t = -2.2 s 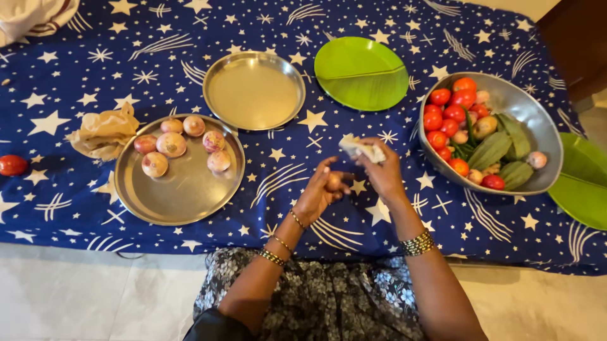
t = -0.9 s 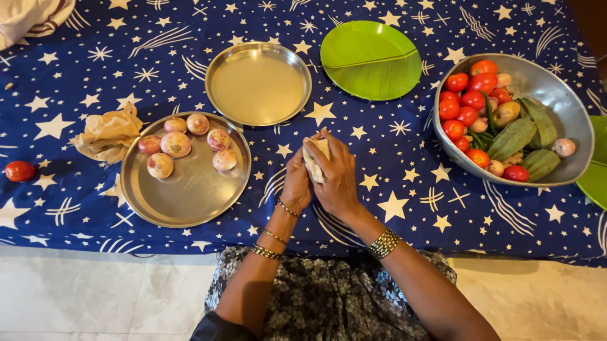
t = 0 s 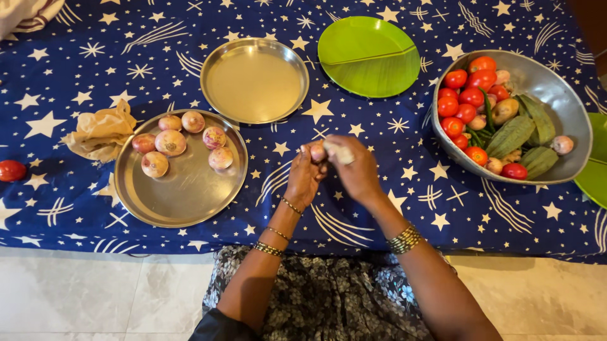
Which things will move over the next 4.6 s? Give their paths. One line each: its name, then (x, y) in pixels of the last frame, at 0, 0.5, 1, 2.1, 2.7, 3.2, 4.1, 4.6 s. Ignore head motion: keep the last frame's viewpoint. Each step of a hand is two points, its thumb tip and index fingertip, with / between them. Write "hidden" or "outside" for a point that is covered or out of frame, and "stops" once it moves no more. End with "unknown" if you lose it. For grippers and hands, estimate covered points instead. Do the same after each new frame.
small beige cloth: (339, 152) (337, 149) (339, 146) (334, 151) (345, 151) (347, 144) (353, 142) (348, 144)
small pink onion: (318, 151) (310, 151) (318, 156) (310, 154) (313, 154) (329, 154) stops
left hand: (302, 143)/(325, 143) (295, 141)/(316, 150) (298, 146)/(326, 155) (293, 143)/(316, 155) (297, 143)/(320, 153) (327, 155)/(329, 144) (336, 161)/(333, 147) (338, 164)/(332, 149)
right hand: (332, 150)/(331, 137) (336, 153)/(333, 132) (337, 148)/(338, 138) (334, 157)/(330, 141) (352, 157)/(339, 152) (355, 152)/(338, 140) (359, 148)/(343, 137) (354, 151)/(339, 139)

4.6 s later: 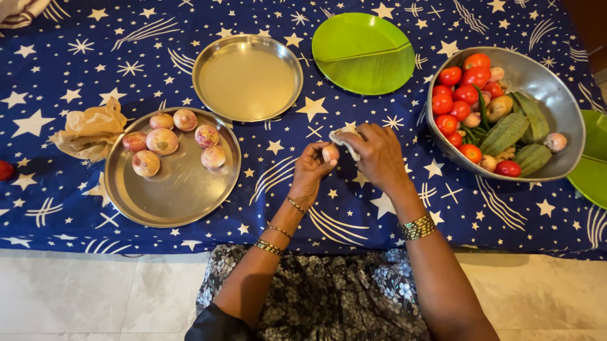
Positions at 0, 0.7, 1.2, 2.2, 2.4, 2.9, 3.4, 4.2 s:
small beige cloth: (345, 141) (334, 148) (332, 146) (338, 149) (348, 142) (342, 143) (328, 148) (338, 139)
small pink onion: (330, 152) (327, 152) (325, 151) (321, 146) (326, 146) (325, 149) (320, 149) (311, 148)
left hand: (335, 161)/(329, 146) (330, 157)/(328, 144) (330, 157)/(328, 140) (321, 149)/(324, 139) (324, 151)/(325, 139) (327, 152)/(326, 139) (302, 143)/(317, 143) (293, 141)/(320, 151)
right hand: (352, 148)/(336, 135) (343, 155)/(325, 141) (340, 153)/(325, 140) (347, 158)/(330, 147) (360, 150)/(341, 138) (355, 148)/(335, 139) (336, 153)/(322, 143) (346, 144)/(328, 135)

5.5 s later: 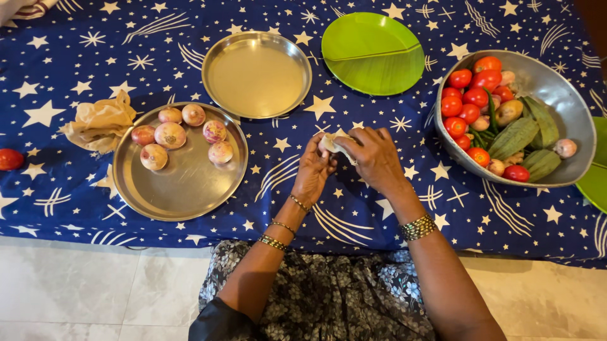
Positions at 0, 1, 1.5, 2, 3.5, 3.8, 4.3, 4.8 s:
small beige cloth: (336, 144) (355, 140) (358, 143) (358, 145) (337, 146) (349, 141) (324, 144) (319, 146)
small pink onion: hidden (338, 151) (337, 150) (335, 149) (325, 152) (327, 147) hidden hidden
left hand: (329, 151)/(327, 136) (334, 156)/(325, 149) (334, 157)/(327, 143) (330, 154)/(326, 142) (311, 143)/(329, 147) (321, 143)/(329, 146) (315, 143)/(328, 145) (319, 148)/(329, 156)
right hand: (347, 150)/(338, 139) (364, 145)/(352, 138) (367, 146)/(353, 138) (374, 148)/(358, 141) (339, 163)/(325, 139) (350, 151)/(340, 129) (327, 161)/(326, 133) (328, 155)/(321, 141)

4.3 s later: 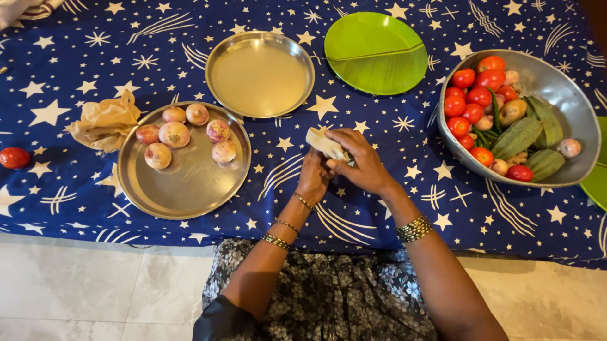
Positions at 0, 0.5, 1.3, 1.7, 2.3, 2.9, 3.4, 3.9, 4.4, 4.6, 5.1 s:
small beige cloth: (326, 144) (321, 146) (322, 143) (330, 144) (342, 140) (346, 140) (337, 143) (345, 143) (358, 135) (367, 134) (370, 134)
left hand: (317, 143)/(330, 145) (321, 148)/(330, 157) (313, 145)/(329, 147) (315, 143)/(330, 158) (329, 147)/(333, 145) (341, 159)/(333, 147) (316, 140)/(332, 150) (331, 149)/(333, 149) (331, 149)/(327, 143) stops
right hand: (329, 161)/(328, 133) (330, 155)/(323, 141) (325, 154)/(323, 138) (329, 152)/(330, 138) (338, 143)/(342, 135) (343, 140)/(347, 137) (333, 146)/(338, 139) (340, 139)/(346, 137) (366, 124)/(360, 128) (381, 119)/(371, 126) (396, 114)/(370, 117)

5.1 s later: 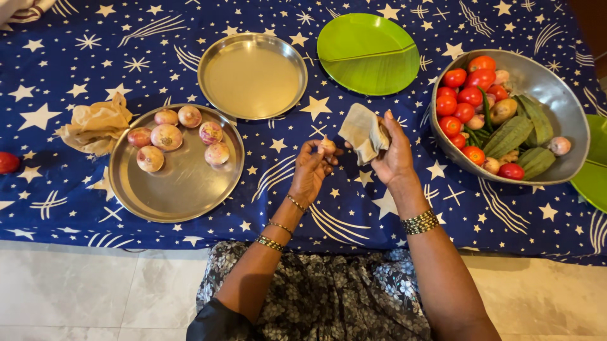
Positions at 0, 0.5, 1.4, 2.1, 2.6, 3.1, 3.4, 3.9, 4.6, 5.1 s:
small beige cloth: (364, 134) (349, 141) (371, 190) (364, 139) (333, 152) (334, 156) (362, 140) (316, 151) (318, 154) (322, 156)
left hand: (321, 147)/(323, 144) (321, 149)/(320, 142) (333, 153)/(325, 148) (341, 158)/(328, 143) (330, 151)/(328, 139) (321, 146)/(325, 144) (324, 157)/(327, 141) (324, 152)/(327, 145) (326, 152)/(330, 144) (332, 156)/(341, 160)
right hand: (389, 113)/(364, 116) (365, 129)/(357, 126) (370, 173)/(374, 162) (366, 139)/(378, 117) (333, 150)/(333, 137) (335, 145)/(332, 141) (360, 132)/(366, 131) (322, 151)/(324, 149) (317, 151)/(326, 139) (323, 150)/(330, 143)

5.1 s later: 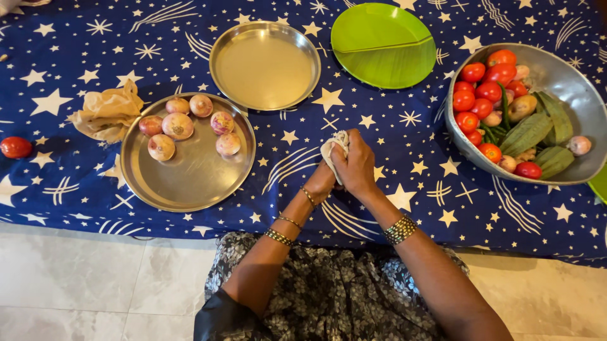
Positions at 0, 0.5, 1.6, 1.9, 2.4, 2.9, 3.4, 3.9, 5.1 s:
small beige cloth: (335, 150) (332, 140) (339, 131) (339, 131) (371, 131) (348, 157) (364, 161) (371, 154) (338, 148)
small pink onion: hidden hidden hidden hidden (359, 136) (357, 148) (354, 161) (350, 155) hidden
left hand: (343, 150)/(352, 155) (334, 149)/(345, 157) (341, 152)/(342, 147) (343, 164)/(340, 148) (334, 163)/(337, 158) (338, 157)/(345, 159) (357, 167)/(356, 156) (336, 152)/(354, 159) (321, 143)/(340, 146)
right hand: (335, 143)/(342, 137) (335, 132)/(338, 129) (339, 121)/(339, 123) (341, 120)/(342, 124) (383, 113)/(369, 119) (357, 141)/(351, 139) (373, 144)/(364, 143) (382, 136)/(363, 134) (343, 135)/(345, 134)

